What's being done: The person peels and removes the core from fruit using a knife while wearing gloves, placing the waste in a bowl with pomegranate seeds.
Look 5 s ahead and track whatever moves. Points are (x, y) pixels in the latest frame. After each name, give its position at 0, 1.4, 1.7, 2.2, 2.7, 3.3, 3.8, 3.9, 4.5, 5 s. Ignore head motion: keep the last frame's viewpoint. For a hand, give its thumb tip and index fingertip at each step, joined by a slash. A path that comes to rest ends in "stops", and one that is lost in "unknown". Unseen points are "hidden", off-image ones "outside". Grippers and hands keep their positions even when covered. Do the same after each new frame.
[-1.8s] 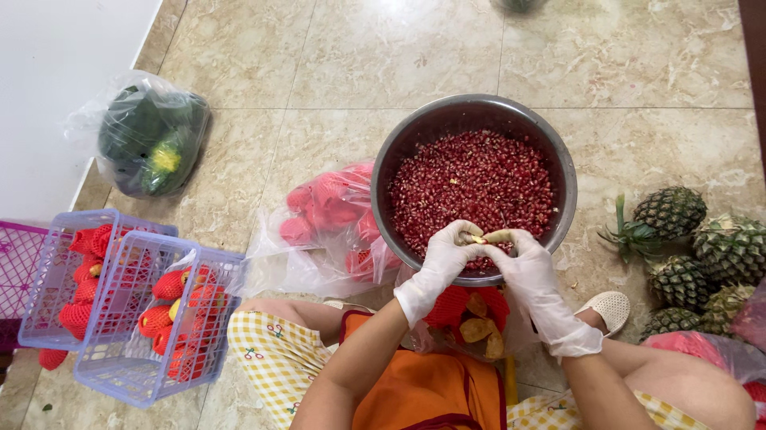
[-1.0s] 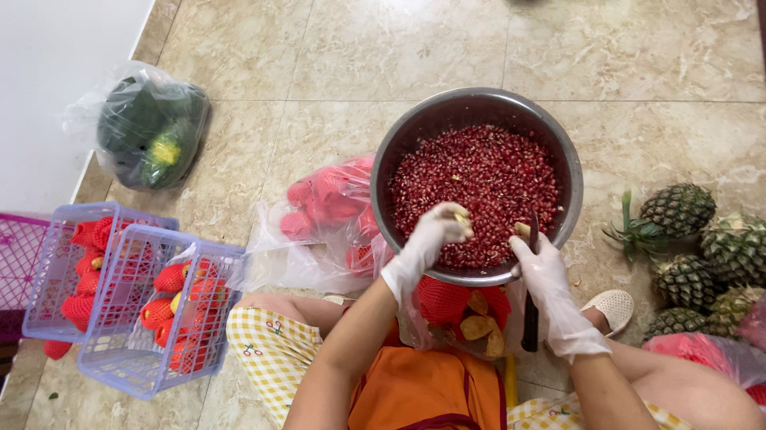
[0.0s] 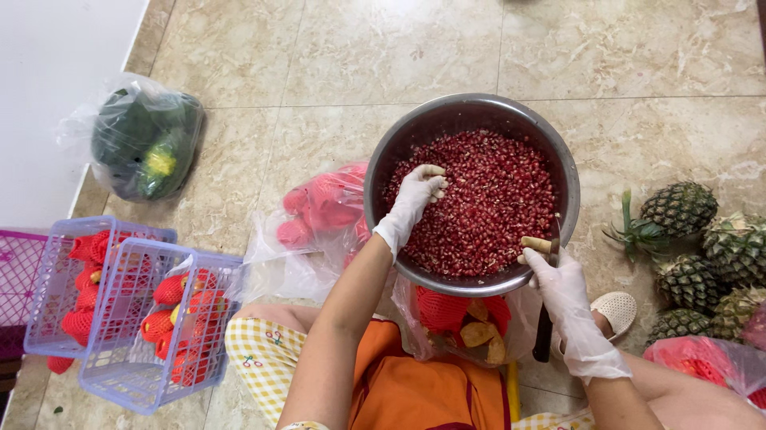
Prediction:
black-handled knife: (549, 290) hidden (511, 357) (493, 349) hidden hidden hidden hidden (512, 312) (515, 293)
yellow pomegranate: hidden hidden hidden hidden (361, 240) (369, 253) (327, 199) (351, 210) (479, 259) (466, 246)
red foam fruit net: hidden hidden hidden hidden (361, 240) (370, 253) (330, 201) (352, 211) (480, 256) (469, 245)
left hand: (441, 179)/(443, 174) (384, 236)/(386, 235) (355, 237)/(356, 234) (378, 261)/(373, 260) (329, 216)/(327, 205) (381, 258)/(368, 252) (342, 204)/(324, 176) (353, 212)/(349, 184) (467, 247)/(458, 241) (443, 225)/(460, 217)
right hand: (528, 251)/(526, 240) (476, 323)/(472, 309) (472, 355)/(468, 344) (448, 342)/(445, 329) (452, 334)/(445, 322) (456, 331)/(448, 320) (439, 297)/(432, 283) (447, 282)/(452, 242) (483, 266)/(487, 259) (497, 262)/(494, 256)

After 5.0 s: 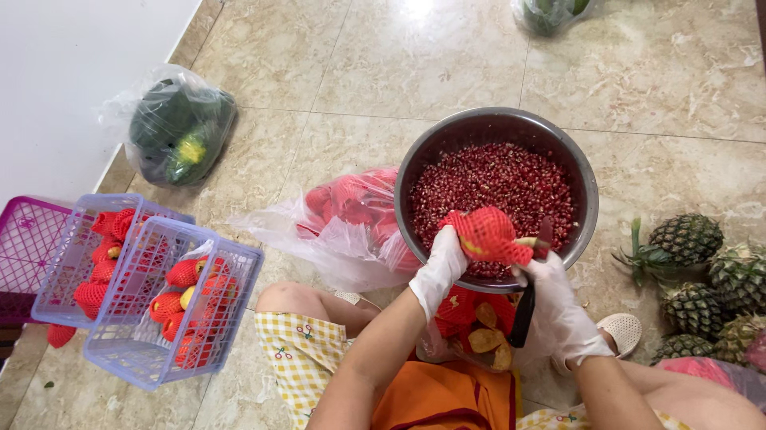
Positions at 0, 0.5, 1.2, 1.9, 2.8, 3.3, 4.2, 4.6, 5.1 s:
black-handled knife: (533, 282) (542, 289) (533, 302) (470, 299) (532, 314) (522, 288) (534, 281) stops
yellow pomegranate: (485, 235) (511, 248) (497, 260) (429, 197) (458, 209) (463, 214) (468, 223) (474, 218) (475, 222)
red foam fruit net: (488, 234) (515, 236) (501, 226) (487, 282) (495, 319) stops
left hand: (459, 218)/(477, 212) (480, 212)/(494, 216) (473, 221)/(493, 219) (414, 185)/(431, 184) (447, 199)/(467, 195) (476, 242)/(461, 194) (449, 195)/(487, 227) (484, 238)/(477, 200) (466, 205)/(486, 217)
right hand: (517, 251)/(513, 245) (550, 248)/(541, 239) (531, 229)/(525, 234) (464, 293)/(473, 290) (485, 289)/(494, 260) (490, 239)/(488, 215) (504, 248)/(496, 227) stops

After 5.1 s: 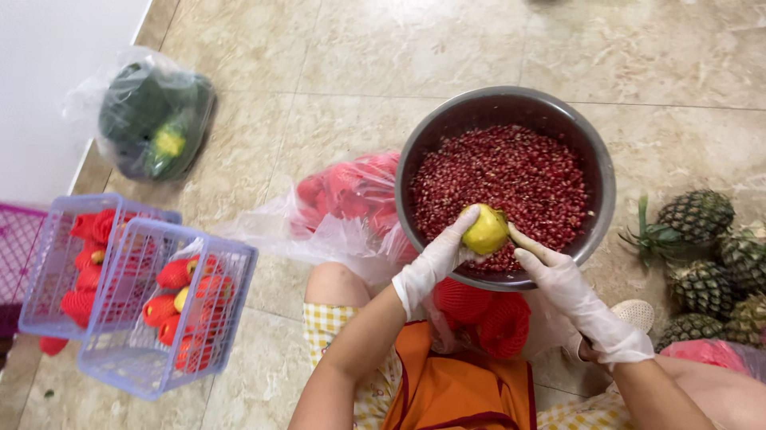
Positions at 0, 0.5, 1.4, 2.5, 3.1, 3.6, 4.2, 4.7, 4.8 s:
black-handled knife: (548, 290) (552, 285) (529, 295) (530, 288) (546, 294) (542, 284) (546, 326) (546, 295) (545, 297)
yellow pomegranate: (483, 229) (480, 229) (480, 234) (486, 234) (481, 239) (491, 238) (458, 203) (481, 220) (482, 223)
yellow pomegranate crown cap: hidden hidden hidden (503, 216) (500, 228) (519, 210) (474, 278) hidden hidden
left hand: (473, 211)/(493, 221) (467, 213)/(492, 219) (461, 206)/(493, 225) (472, 206)/(499, 222) (478, 220)/(490, 220) (483, 228)/(491, 214) (453, 194)/(446, 178) (477, 225)/(480, 194) (485, 218)/(487, 195)
right hand: (516, 254)/(510, 231) (515, 262)/(509, 231) (514, 244)/(507, 225) (524, 227)/(503, 233) (507, 250)/(498, 221) (533, 220)/(528, 245) (491, 293)/(482, 276) (517, 247)/(504, 227) (510, 249)/(498, 229)

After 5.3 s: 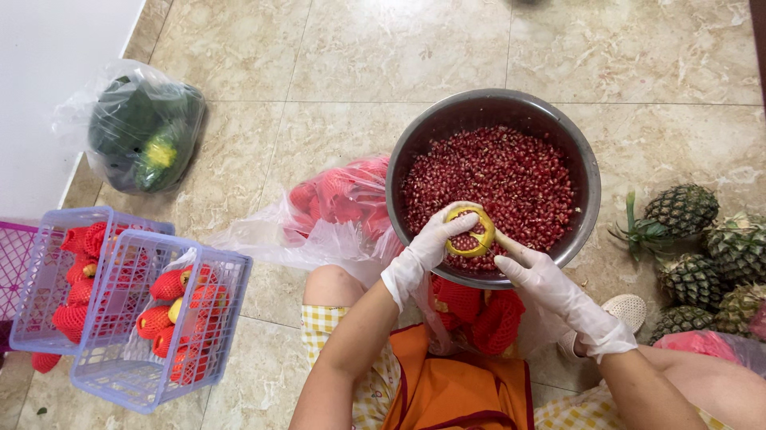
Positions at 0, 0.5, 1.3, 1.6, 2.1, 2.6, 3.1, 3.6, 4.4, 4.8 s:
black-handled knife: (536, 290) (540, 286) (532, 285) (536, 287) (522, 299) (527, 299) (533, 289) (536, 292) (533, 292) (542, 288)
yellow pomegranate: (468, 232) (470, 236) (469, 221) (467, 229) (470, 217) (472, 220) (474, 229) (472, 216) (470, 227) (478, 238)
left hand: (472, 216)/(479, 209) (455, 202)/(478, 216) (466, 206)/(471, 198) (454, 205)/(482, 223) (467, 209)/(457, 197) (452, 199)/(469, 192) (467, 208)/(477, 205) (461, 204)/(465, 200) (456, 206)/(475, 214) (464, 207)/(482, 218)
right hand: (496, 260)/(491, 232) (507, 258)/(499, 232) (492, 257)/(498, 216) (499, 260)/(499, 222) (496, 258)/(492, 229) (498, 253)/(494, 225) (495, 258)/(500, 222) (497, 261)/(498, 228) (491, 264)/(496, 222) (504, 253)/(506, 216)

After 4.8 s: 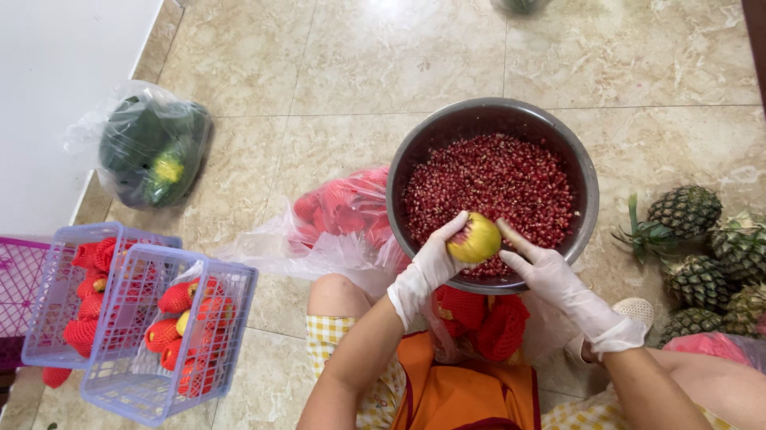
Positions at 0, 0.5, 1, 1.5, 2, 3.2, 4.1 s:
black-handled knife: (539, 287) (521, 301) (507, 291) (516, 276) (520, 282) (508, 241) (488, 241)
yellow pomegranate: (474, 239) (464, 222) (479, 235) (476, 226) (479, 239) (467, 199) (480, 202)
left hand: (459, 209)/(477, 220) (460, 213)/(459, 197) (483, 228)/(466, 212) (481, 227)/(466, 209) (471, 211)/(477, 214) (484, 204)/(471, 194) (464, 199)/(485, 198)
right hand: (500, 253)/(500, 217) (487, 254)/(482, 229) (492, 216)/(481, 227) (493, 208)/(477, 219) (488, 215)/(479, 221) (528, 295)/(496, 248) (493, 263)/(485, 274)

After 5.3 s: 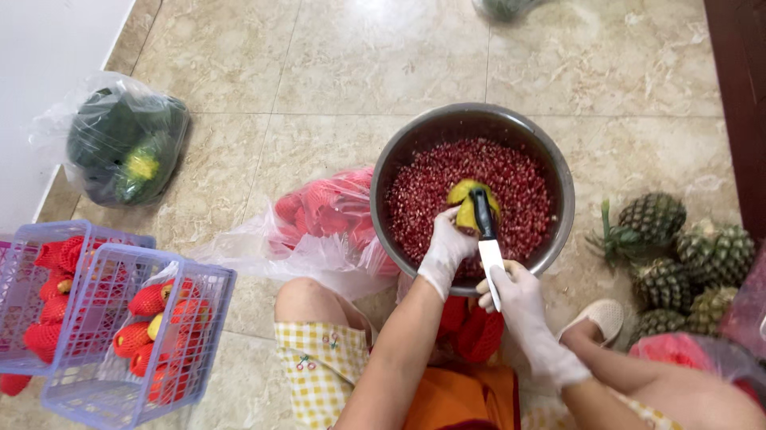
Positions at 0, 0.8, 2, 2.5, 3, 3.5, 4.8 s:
black-handled knife: (488, 245) (488, 248) (498, 242) (494, 244) (510, 233) (499, 237) (496, 242)
left hand: (460, 206)/(476, 196) (458, 207)/(474, 197) (468, 206)/(472, 202) (457, 209)/(469, 198) (460, 224)/(467, 191) (457, 208)/(476, 203) (457, 203)/(473, 198)
right hand: (495, 268)/(487, 268) (493, 270)/(483, 272) (500, 257)/(487, 261) (499, 261)/(485, 269) (518, 254)/(505, 260) (506, 255)/(490, 261) (502, 265)/(487, 266)

